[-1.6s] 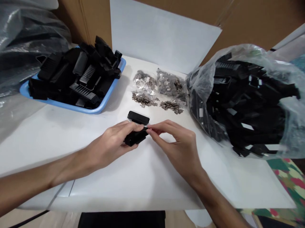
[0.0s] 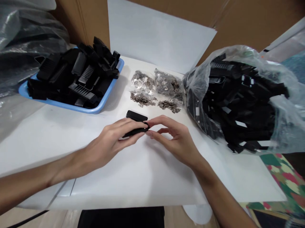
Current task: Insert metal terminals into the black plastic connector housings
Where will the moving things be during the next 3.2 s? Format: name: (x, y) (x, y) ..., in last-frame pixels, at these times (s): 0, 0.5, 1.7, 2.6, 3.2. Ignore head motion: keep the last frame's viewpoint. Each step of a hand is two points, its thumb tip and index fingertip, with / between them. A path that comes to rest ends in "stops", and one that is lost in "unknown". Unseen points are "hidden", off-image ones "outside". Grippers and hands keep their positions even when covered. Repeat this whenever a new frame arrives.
black plastic connector housing: (136, 130) (133, 124) (279, 78) hidden hidden
black plastic connector housing: (137, 116) (137, 116) (136, 126) (133, 128) (134, 130)
left hand: (142, 134)/(150, 127) (141, 121)/(147, 127) (141, 130)/(133, 126) (143, 134)/(134, 128) (142, 134)/(135, 129)
right hand: (147, 133)/(145, 125) (149, 129)/(140, 121) (258, 78)/(271, 69) (66, 183)/(66, 180) (88, 180)/(77, 181)

